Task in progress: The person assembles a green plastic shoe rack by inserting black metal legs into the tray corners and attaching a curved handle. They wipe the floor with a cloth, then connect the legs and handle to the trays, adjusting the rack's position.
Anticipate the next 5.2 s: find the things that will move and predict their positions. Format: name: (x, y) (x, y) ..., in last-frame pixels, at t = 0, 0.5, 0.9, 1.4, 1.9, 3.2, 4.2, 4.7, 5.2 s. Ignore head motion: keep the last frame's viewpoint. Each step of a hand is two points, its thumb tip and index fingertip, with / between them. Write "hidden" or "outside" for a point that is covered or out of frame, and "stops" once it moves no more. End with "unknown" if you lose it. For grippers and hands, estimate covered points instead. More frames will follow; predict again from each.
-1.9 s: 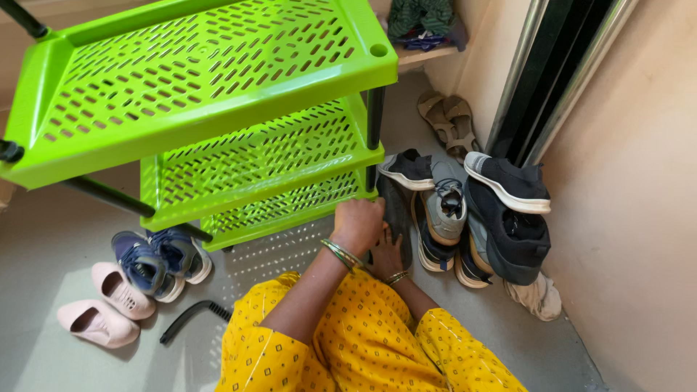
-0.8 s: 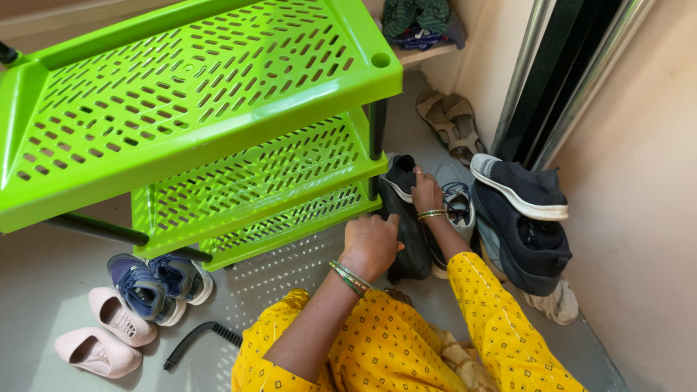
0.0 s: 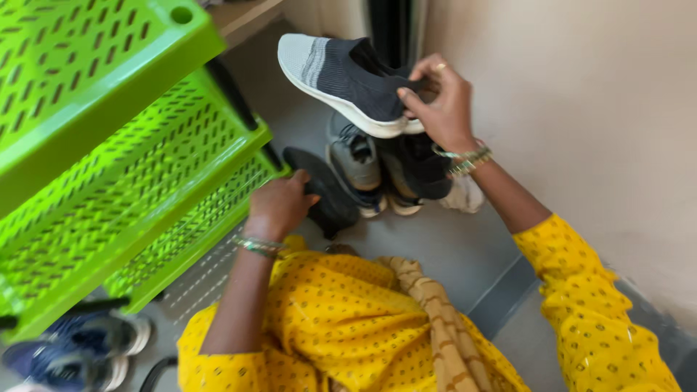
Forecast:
navy and grey slip-on shoe: (351, 83) (565, 133) (470, 177) (443, 206) (431, 211) stops
black lace-up shoe: (325, 194) (325, 194) (325, 194) (325, 194) (313, 183) (304, 176) (306, 161) (310, 162) (304, 166)
white cloth: (463, 194) (463, 194) (463, 194) (463, 194) (463, 194) (463, 194) (463, 194) (463, 195) (501, 167)
left hand: (316, 200)/(303, 180) (321, 209)/(310, 187) (338, 212)/(329, 192) (356, 192)/(345, 181) (317, 202)/(298, 208) (314, 203)/(310, 207) (332, 193)/(322, 188) (339, 200)/(329, 192) (342, 195)/(323, 181)
right hand: (404, 93)/(417, 83) (618, 185)/(636, 182) (493, 209)/(502, 210) (451, 218)/(458, 208) (332, 239)/(327, 210) (310, 228)/(303, 220) (428, 213)/(425, 207) (468, 216)/(462, 204) (537, 159)/(534, 154)

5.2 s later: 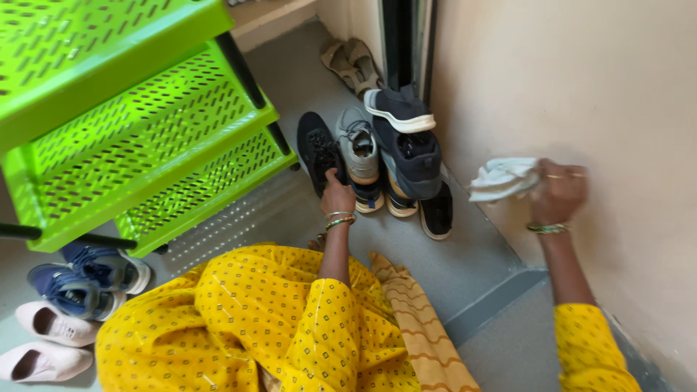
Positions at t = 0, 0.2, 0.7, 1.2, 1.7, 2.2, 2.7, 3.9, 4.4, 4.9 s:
green plastic shoe rack: (131, 109) (131, 109) (131, 109) (131, 109) (131, 109) (131, 109) (131, 109) (131, 109) (131, 109) (143, 80)
black lace-up shoe: (320, 152) (318, 152) (228, 207) stops
white cloth: (505, 181) (497, 179) (425, 191) (319, 209) (291, 200) (216, 182) outside outside stops
left hand: (349, 184)/(334, 168) (352, 183)/(335, 167) (379, 178)/(374, 155) (325, 192)/(334, 174) (299, 186)/(305, 165) (239, 171)/(233, 157) outside (157, 379)/(149, 369) (61, 290)/(24, 288) outside
right hand: (541, 178)/(539, 172) (533, 193)/(529, 191) (423, 150)/(421, 145) (321, 135)/(321, 132) (307, 185)/(295, 155) (244, 190)/(228, 170) (150, 195)/(111, 199) (144, 252)/(137, 249) (63, 226)/(41, 222) (70, 174)/outside

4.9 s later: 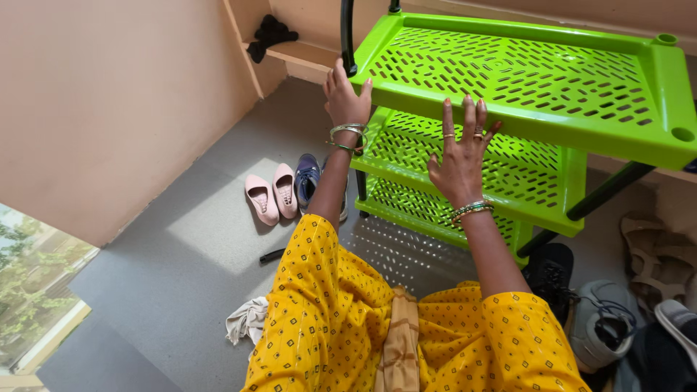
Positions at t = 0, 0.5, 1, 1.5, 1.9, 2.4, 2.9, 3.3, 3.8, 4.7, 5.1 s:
green plastic shoe rack: (506, 131) (503, 134) (497, 133) (498, 134) (496, 134) (494, 133) (483, 134) (486, 131) (492, 132) (493, 133) (488, 130)
black curved handle: (347, 16) (356, 15) (351, 15) (354, 16) (355, 18) (352, 24) (341, 23) (344, 22) (340, 38) (351, 63) (346, 40)
left hand: (370, 79)/(340, 58) (369, 83)/(353, 91) (363, 88)/(365, 91) (356, 76)/(369, 73) (349, 67)/(371, 79) (354, 59)/(363, 79) (338, 55)/(364, 73) (344, 47)/(357, 76) (337, 46)/(351, 79) (335, 45)/(359, 76) (335, 47)/(360, 76)
right hand: (438, 156)/(449, 101) (415, 141)/(410, 109) (361, 136)/(370, 110) (362, 124)/(376, 105) (365, 124)/(375, 105) (370, 131)/(370, 113) (349, 128)/(372, 102) (354, 130)/(371, 102) (363, 135)/(372, 103) (352, 133)/(375, 105) (350, 139)/(378, 104)

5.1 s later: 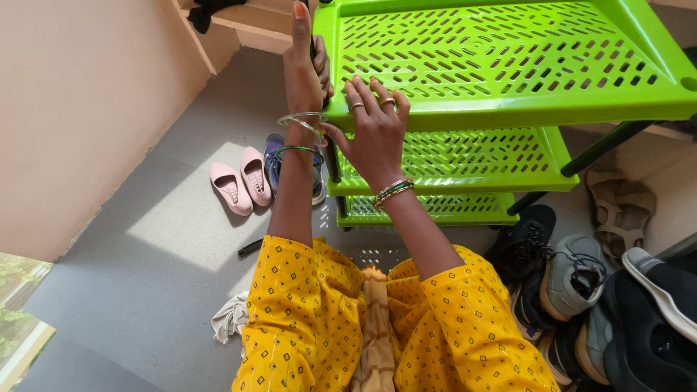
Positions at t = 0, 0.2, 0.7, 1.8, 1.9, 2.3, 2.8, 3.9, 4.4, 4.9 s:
green plastic shoe rack: (479, 111) (482, 111) (480, 113) (474, 115) (472, 119) (463, 116) (485, 151) (466, 133) (477, 137) (472, 138)
black curved handle: (305, 9) (310, 22) (310, 22) (356, 25) (378, 42) (370, 27) (380, 37) (371, 55) (377, 60) (376, 51)
left hand: (293, 16)/(327, 50) (289, 17)/(317, 73) (285, 23)/(318, 89) (379, 90)/(413, 145) (385, 83)/(422, 137) (388, 102)/(421, 150) (426, 105)/(462, 131) (431, 123)/(439, 163) (426, 124)/(452, 151) (345, 108)/(308, 76)
right hand: (322, 126)/(350, 83) (323, 126)/(352, 85) (320, 142)/(358, 103) (415, 169)/(420, 146) (417, 171)/(418, 139) (415, 182)/(419, 172) (419, 183)/(435, 155) (415, 208)/(430, 176) (419, 204)/(431, 180) (430, 187)/(438, 175)

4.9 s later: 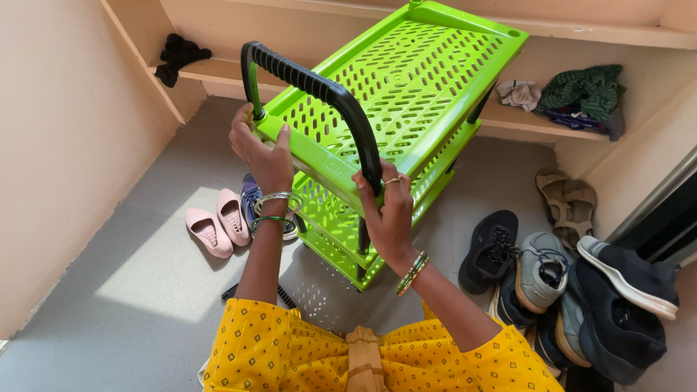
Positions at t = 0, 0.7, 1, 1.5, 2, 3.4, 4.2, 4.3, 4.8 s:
green plastic shoe rack: (392, 136) (385, 134) (385, 133) (355, 141) (323, 142) (362, 137) (370, 140) stops
black curved handle: (300, 76) (295, 78) (297, 79) (289, 108) (304, 96) (394, 75) stops
left hand: (287, 128)/(250, 104) (275, 123)/(242, 98) (276, 124)/(242, 99) (244, 132)/(228, 138) (244, 131)/(234, 135) (304, 120)/(314, 142) (306, 119)/(322, 142) (296, 123)/(321, 141) (295, 121)/(314, 159)
right hand: (359, 179)/(364, 168) (359, 184)/(361, 174) (361, 183)/(362, 174) (344, 195)/(361, 181) (368, 163)/(390, 153) (309, 184)/(320, 152) (305, 181)/(322, 150) (300, 179)/(320, 145) (293, 196)/(321, 162)

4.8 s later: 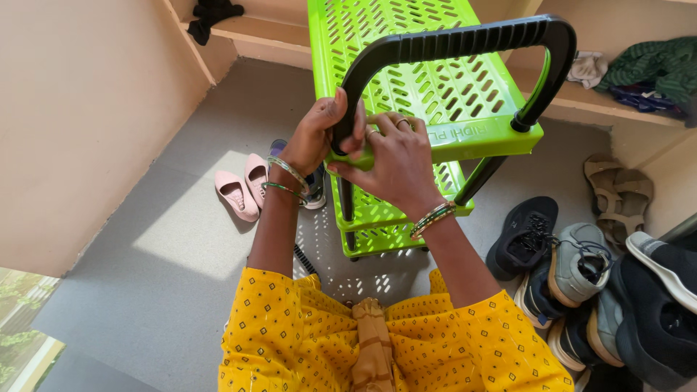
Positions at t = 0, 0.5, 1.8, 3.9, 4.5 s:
green plastic shoe rack: (419, 118) (418, 124) (423, 121) (404, 128) (398, 126)
black curved handle: (463, 41) (376, 47) (401, 40) (370, 55) (299, 45)
left hand: (340, 88)/(356, 132) (359, 70)/(357, 117) (343, 69)/(346, 114) outside/(356, 44) (275, 24)/(302, 74)
right hand: (330, 172)/(362, 136) (344, 166)/(364, 129) (333, 165)/(358, 125) (340, 158)/(352, 131) (317, 171)/(352, 127)

